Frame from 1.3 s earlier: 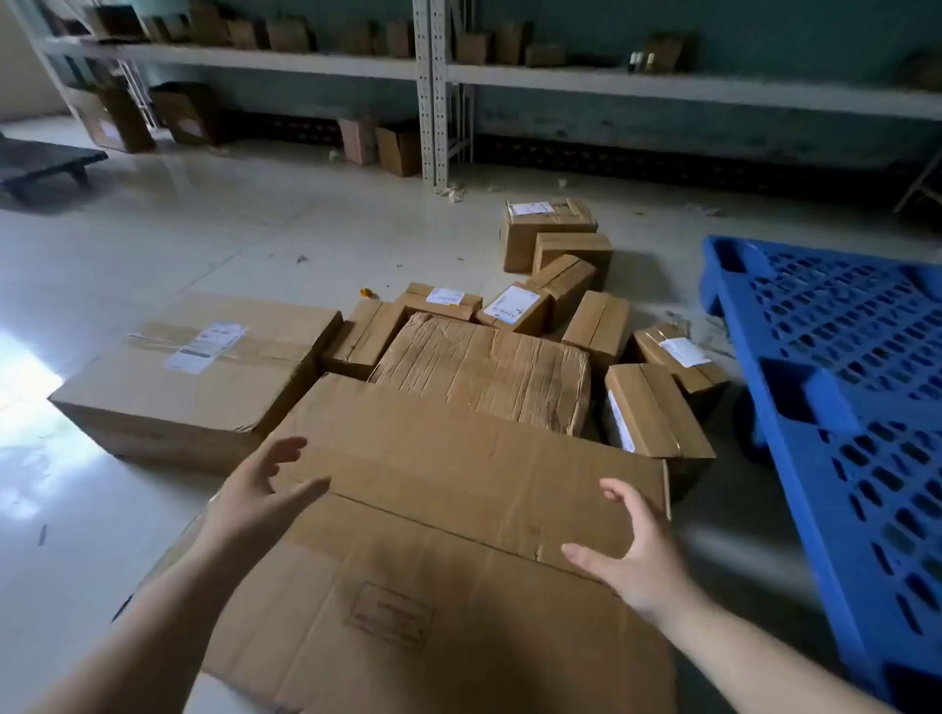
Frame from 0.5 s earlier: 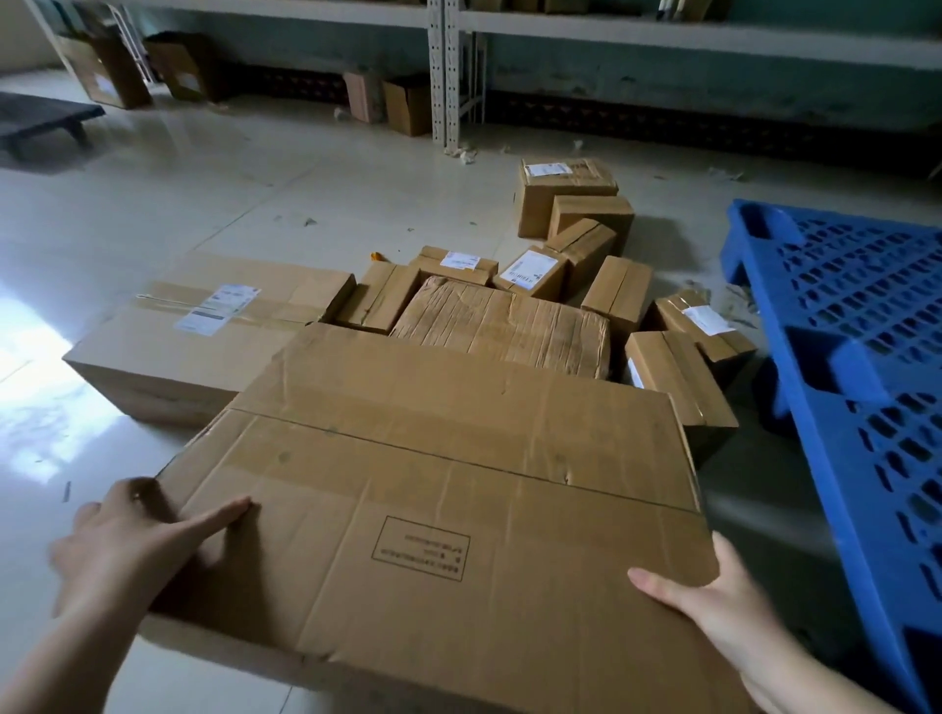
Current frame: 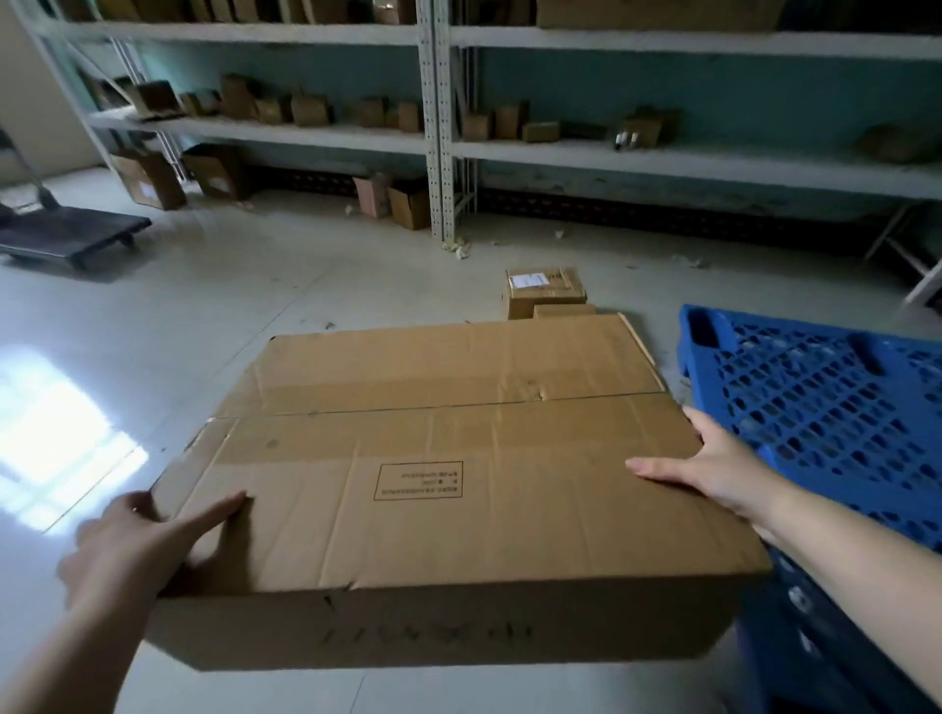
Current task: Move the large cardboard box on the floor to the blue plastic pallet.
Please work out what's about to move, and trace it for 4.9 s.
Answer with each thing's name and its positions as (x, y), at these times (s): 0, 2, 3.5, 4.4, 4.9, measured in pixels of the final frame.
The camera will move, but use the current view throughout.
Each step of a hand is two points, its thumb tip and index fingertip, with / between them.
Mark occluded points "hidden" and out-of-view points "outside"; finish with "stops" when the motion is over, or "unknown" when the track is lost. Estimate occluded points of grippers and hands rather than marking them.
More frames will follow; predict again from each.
large cardboard box with printed stamp: (456, 471) (903, 462) (904, 396) stops
left hand: (235, 496)/(161, 507) (772, 440)/(724, 403) (469, 406)/(445, 382) (223, 456)/(178, 453) (200, 491)/(156, 496)
right hand: (623, 460)/(653, 400) outside (522, 415)/(516, 373) (297, 483)/(352, 466) (297, 454)/(330, 435)

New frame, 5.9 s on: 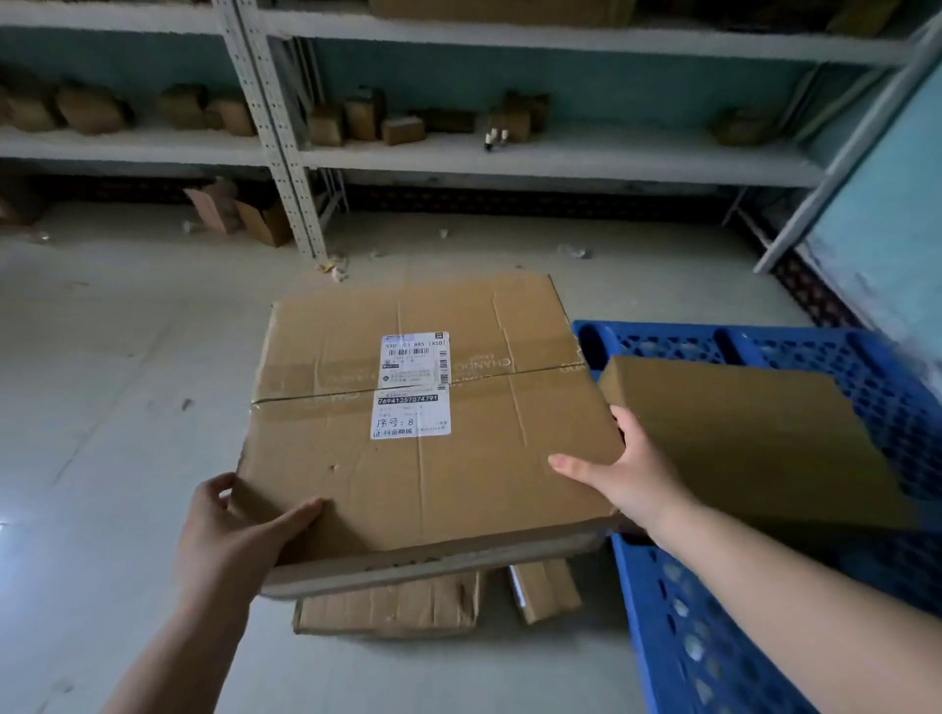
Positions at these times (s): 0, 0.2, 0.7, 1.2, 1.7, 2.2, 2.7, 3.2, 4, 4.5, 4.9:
medium cardboard box with shipping label: (427, 427) (598, 513) (734, 629) (712, 635) (684, 578) stops
wrinkled cardboard box: (390, 607) (390, 607) (390, 607) (390, 607) (390, 607) (390, 607) (414, 652) (634, 594) outside outside outside
left hand: (324, 500)/(248, 464) (524, 597)/(441, 550) (694, 696)/(620, 645) outside/(619, 659) (579, 677)/(543, 642) (345, 612)/(300, 606) (339, 627)/(307, 624) (435, 520)/(395, 516) outside/(895, 532) outside/(913, 569) (915, 668)/(886, 615)
right hand: (545, 455)/(597, 397) (741, 564)/(767, 501) (866, 705)/(891, 656) outside/(861, 677) (673, 645)/(683, 595) (436, 602)/(485, 575) (438, 600)/(469, 571) (618, 497)/(635, 483) outside outside outside

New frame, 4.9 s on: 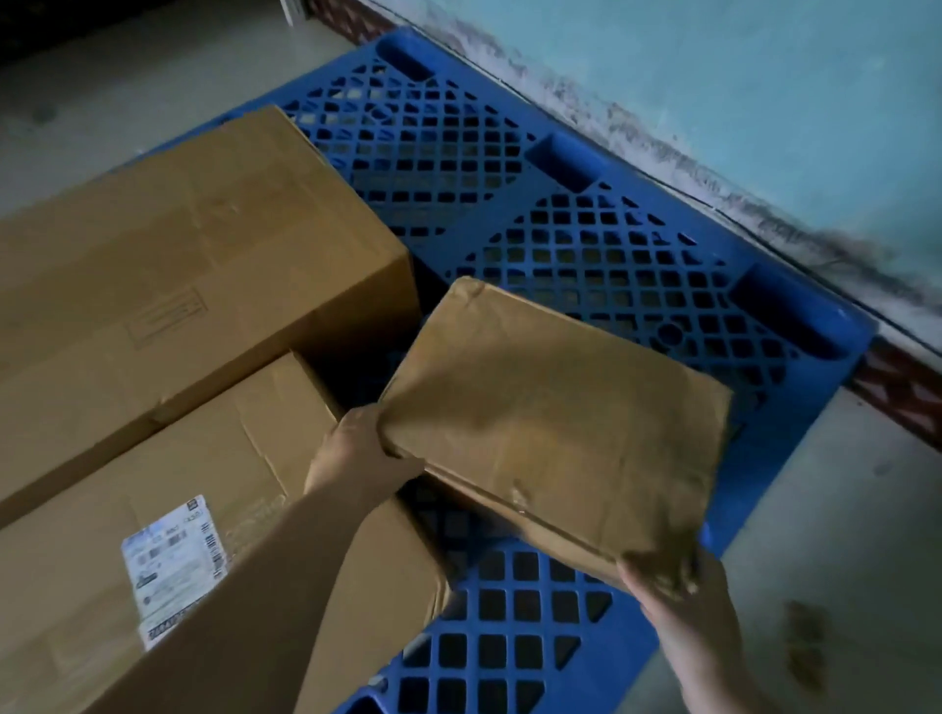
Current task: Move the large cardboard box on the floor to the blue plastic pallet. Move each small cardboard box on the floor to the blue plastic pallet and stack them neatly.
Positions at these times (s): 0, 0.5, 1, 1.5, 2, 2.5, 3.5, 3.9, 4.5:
wrinkled cardboard box: (552, 427) (516, 398) (469, 425) (481, 377) stops
left hand: (430, 453)/(398, 400) (503, 458)/(479, 377) (471, 476)/(433, 412) unknown
right hand: (606, 559)/(653, 542) (601, 419)/(676, 371) (557, 466)/(646, 414) unknown

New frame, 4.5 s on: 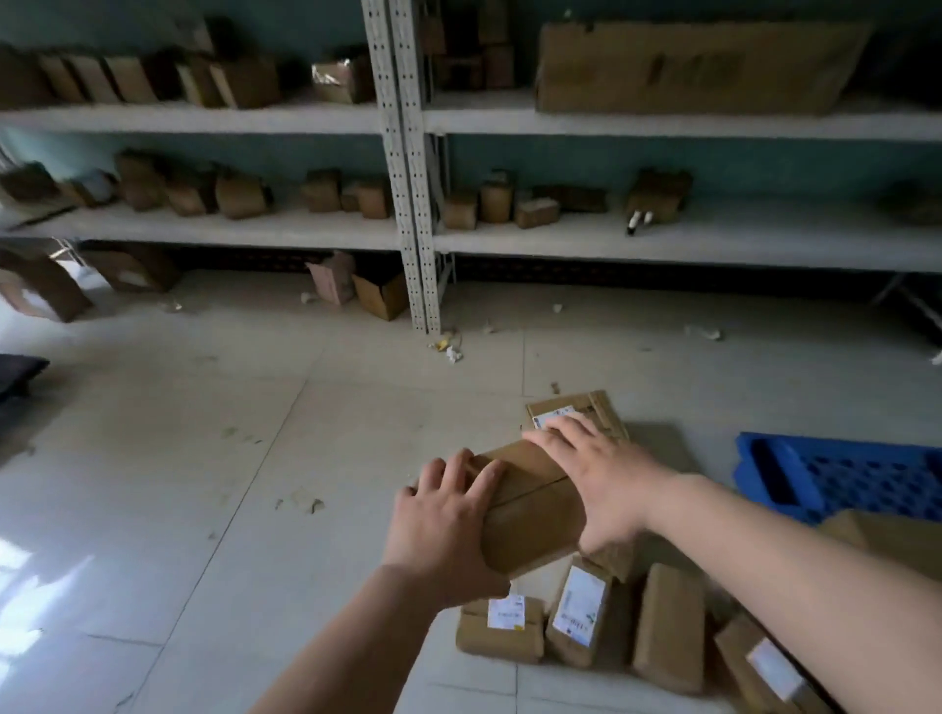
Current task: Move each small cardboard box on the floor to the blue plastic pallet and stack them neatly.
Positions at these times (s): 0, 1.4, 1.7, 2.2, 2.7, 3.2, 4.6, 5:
small cardboard box with shiny tape: (523, 508) outside outside (919, 521) outside stops
small cardboard box with side label: (670, 626) (670, 626) (670, 626) (670, 626) (670, 626) (666, 617) hidden outside
left hand: (511, 572)/(508, 452) outside outside outside (694, 534)/(675, 503) (702, 664)/(646, 593) unknown
right hand: (572, 537)/(520, 423) outside outside outside (724, 562)/(729, 510) (672, 616)/(701, 576) unknown

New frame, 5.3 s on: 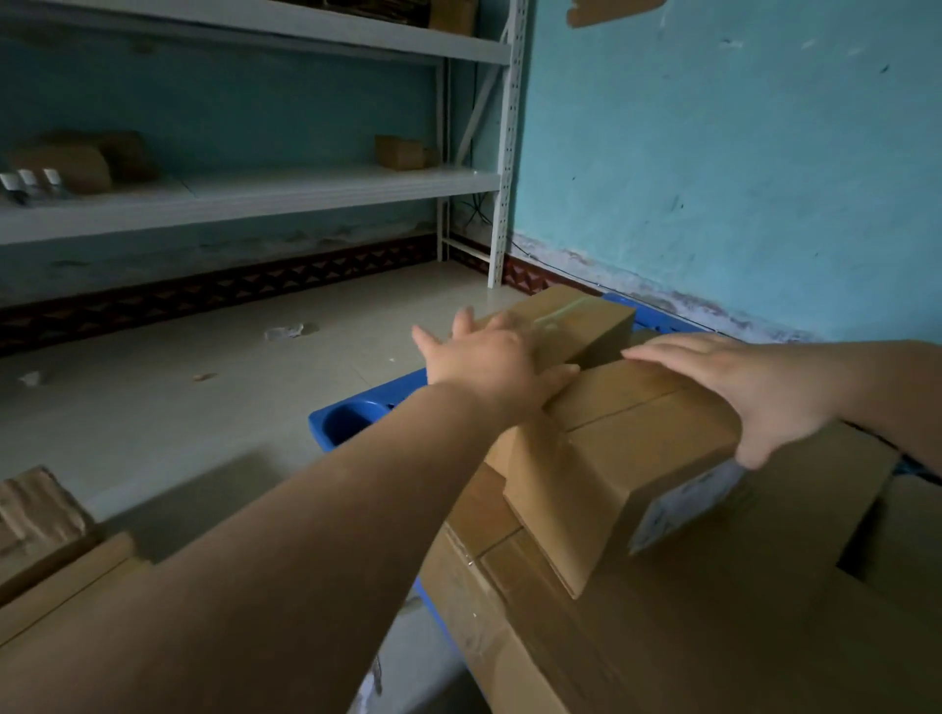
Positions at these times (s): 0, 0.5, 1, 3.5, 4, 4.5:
small cardboard box with side label: (626, 456) (578, 439) (621, 419) stops
small creased taped cardboard box: outside outside outside (732, 541) (715, 503) (753, 510)
left hand: (569, 363)/(546, 332) (467, 359)/(474, 350) (34, 689)/outside (770, 704)/(707, 511) outside/(692, 531) (389, 667)/(400, 597)
right hand: (731, 473)/(612, 353) (635, 456)/(547, 327) outside/(90, 617) (805, 619)/(660, 465) (827, 550)/(718, 430) (345, 705)/(332, 601)

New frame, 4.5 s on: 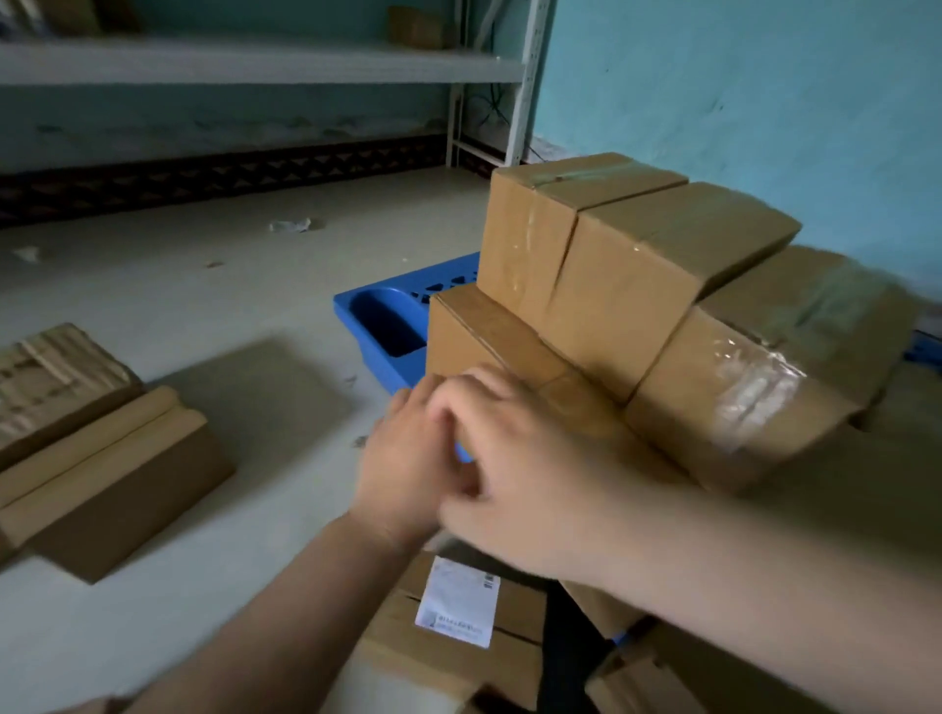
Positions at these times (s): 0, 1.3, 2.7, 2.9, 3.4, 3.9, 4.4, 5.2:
small flat cardboard box with top label: (459, 618) (179, 229) (735, 85) (734, 102) (667, 179) (676, 162) stops
small oblong cardboard box with side label: hidden hidden hidden hidden hidden hidden outside (404, 711)
left hand: (472, 445)/(464, 411) (107, 316)/(117, 183) (765, 87)/(697, 41) (763, 114)/(696, 72) (690, 198)/(643, 162) (584, 87)/(562, 70) (423, 671)/(387, 592) outside
right hand: (436, 471)/(414, 397) (247, 323)/(175, 107) (768, 135)/(794, 97) (766, 147)/(791, 111) (695, 212)/(733, 172) (675, 42)/(661, 12) outside/(473, 692) outside/(517, 659)

